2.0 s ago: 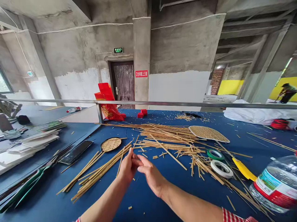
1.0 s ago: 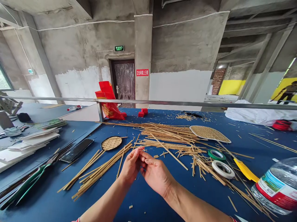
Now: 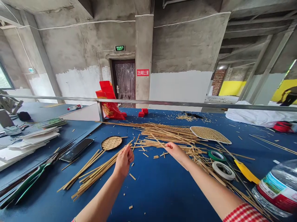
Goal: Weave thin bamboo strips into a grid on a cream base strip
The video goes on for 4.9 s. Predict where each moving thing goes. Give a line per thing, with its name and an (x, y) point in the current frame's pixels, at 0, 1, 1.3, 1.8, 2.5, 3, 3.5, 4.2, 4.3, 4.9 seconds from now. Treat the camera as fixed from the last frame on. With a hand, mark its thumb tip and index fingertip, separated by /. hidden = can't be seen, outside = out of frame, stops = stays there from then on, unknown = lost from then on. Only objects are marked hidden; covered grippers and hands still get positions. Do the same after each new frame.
flat bamboo strip: (169, 151) (162, 156) (159, 166) (157, 178) (156, 183) (157, 183) (155, 187) (175, 161) (182, 166) (136, 157)
left hand: (131, 144)/(129, 155) (141, 151)/(137, 161) (145, 157)/(143, 157) (139, 150)/(136, 159) (135, 149)/(131, 159) (145, 212)/(144, 221) (138, 213)/(141, 216) (153, 185)/(149, 191) (160, 189)/(157, 194) (131, 167)/(131, 173)
right hand: (166, 149)/(165, 149) (162, 163)/(164, 161) (160, 170)/(159, 168) (155, 180)/(157, 180) (154, 187)/(156, 187) (155, 188)/(157, 188) (155, 191)/(154, 193) (177, 163)/(174, 161) (169, 169)/(166, 170) (176, 155)/(173, 157)

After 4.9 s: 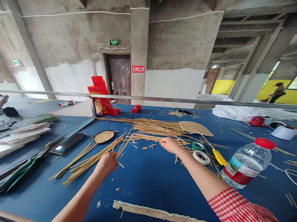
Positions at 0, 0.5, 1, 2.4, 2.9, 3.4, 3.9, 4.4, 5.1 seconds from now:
flat bamboo strip: (123, 147) (124, 151) (105, 159) stops
long bamboo strip: hidden (165, 131) (158, 116) (160, 168) (157, 169) stops
thin bamboo strip: hidden hidden (160, 119) (156, 156) stops
left hand: (119, 157)/(119, 161) (128, 157)/(131, 153) (124, 148)/(127, 147) (161, 183)/(155, 185) (160, 174)/(156, 180) (158, 177)/(155, 182) stops
right hand: (161, 146)/(158, 147) (167, 139)/(165, 141) (162, 124)/(161, 126) (166, 143)/(165, 143) (163, 146)/(162, 146) (162, 146)/(161, 148) (162, 146)/(161, 148) (162, 147)/(162, 146) (162, 147)/(162, 145)

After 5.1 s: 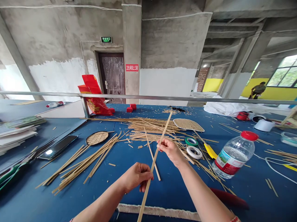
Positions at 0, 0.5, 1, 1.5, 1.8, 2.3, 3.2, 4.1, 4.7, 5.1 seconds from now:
long bamboo strip: (153, 166) (153, 163) (141, 163) (143, 156) (146, 159) (157, 147) (134, 143) (140, 146) (129, 143) (130, 147)
thin bamboo strip: (152, 154) (152, 154) (152, 154) (152, 154) (152, 154) (152, 154) (152, 153) (146, 146) (135, 165) (135, 164)
left hand: (155, 174)/(152, 180) (156, 171)/(153, 178) (146, 159)/(144, 166) (144, 156)/(145, 163) (146, 162)/(145, 170) (137, 157)/(138, 161) (136, 151)/(137, 153) (142, 157)/(141, 158) (130, 151)/(129, 151) (126, 161)/(132, 156)
right hand: (157, 145)/(157, 143) (157, 144)/(156, 143) (165, 143)/(162, 140) (186, 155)/(181, 155) (174, 144)/(167, 140) (164, 146)/(167, 152) (145, 146)/(148, 146) (144, 145)/(145, 147) (134, 157)/(134, 158) (134, 158)/(134, 159)

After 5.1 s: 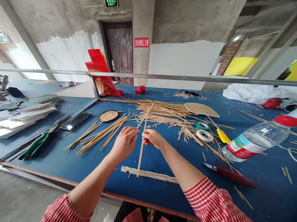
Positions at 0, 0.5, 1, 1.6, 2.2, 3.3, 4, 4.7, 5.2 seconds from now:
thin bamboo strip: (143, 141) (141, 142) (141, 142) (140, 142) (140, 141) (141, 147) (141, 146) (141, 147) (146, 147)
left hand: (136, 136)/(141, 133) (125, 168)/(139, 164) (124, 174)/(137, 174) (124, 176)/(137, 169) (127, 174)/(140, 172) (122, 178)/(139, 176) (124, 181)/(140, 170) (129, 180)/(141, 166) (135, 184)/(142, 173)
right hand: (142, 135)/(143, 136) (140, 135)/(141, 137) (140, 136)/(141, 137) (138, 137)/(140, 138) (138, 137)/(139, 139) (149, 167)/(142, 166) (145, 188)/(139, 174) (150, 197)/(142, 177) (159, 182)/(149, 171)

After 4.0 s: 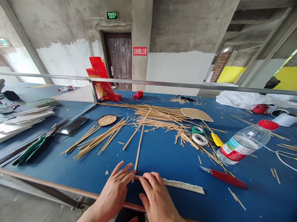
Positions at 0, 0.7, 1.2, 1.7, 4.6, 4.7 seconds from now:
left hand: (122, 185)/(138, 174) (127, 184)/(139, 169) (133, 188)/(140, 176) (131, 185)/(136, 172) (138, 179)/(139, 171) (138, 181)/(138, 172)
right hand: (142, 193)/(137, 179) (148, 202)/(139, 181) (157, 185)/(147, 175) (141, 161)/(136, 155) (180, 117)/(180, 120) (181, 117)/(180, 120)

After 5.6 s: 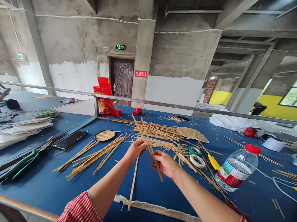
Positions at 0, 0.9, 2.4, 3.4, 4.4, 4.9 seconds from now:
flat bamboo strip: (144, 141) (143, 150) (141, 173) (142, 169) (140, 170) (137, 170)
flat bamboo strip: (152, 149) (152, 152) (142, 167) (143, 163) stops
left hand: (149, 142)/(147, 146) (147, 149)/(146, 153) (117, 214)/(137, 209) (120, 216)/(138, 206) (124, 213)/(142, 206) (124, 212)/(141, 211)
right hand: (151, 156)/(154, 154) (150, 155)/(152, 154) (140, 173)/(142, 173) (141, 171)/(143, 171) (139, 175)/(140, 170) (138, 165)/(136, 154)

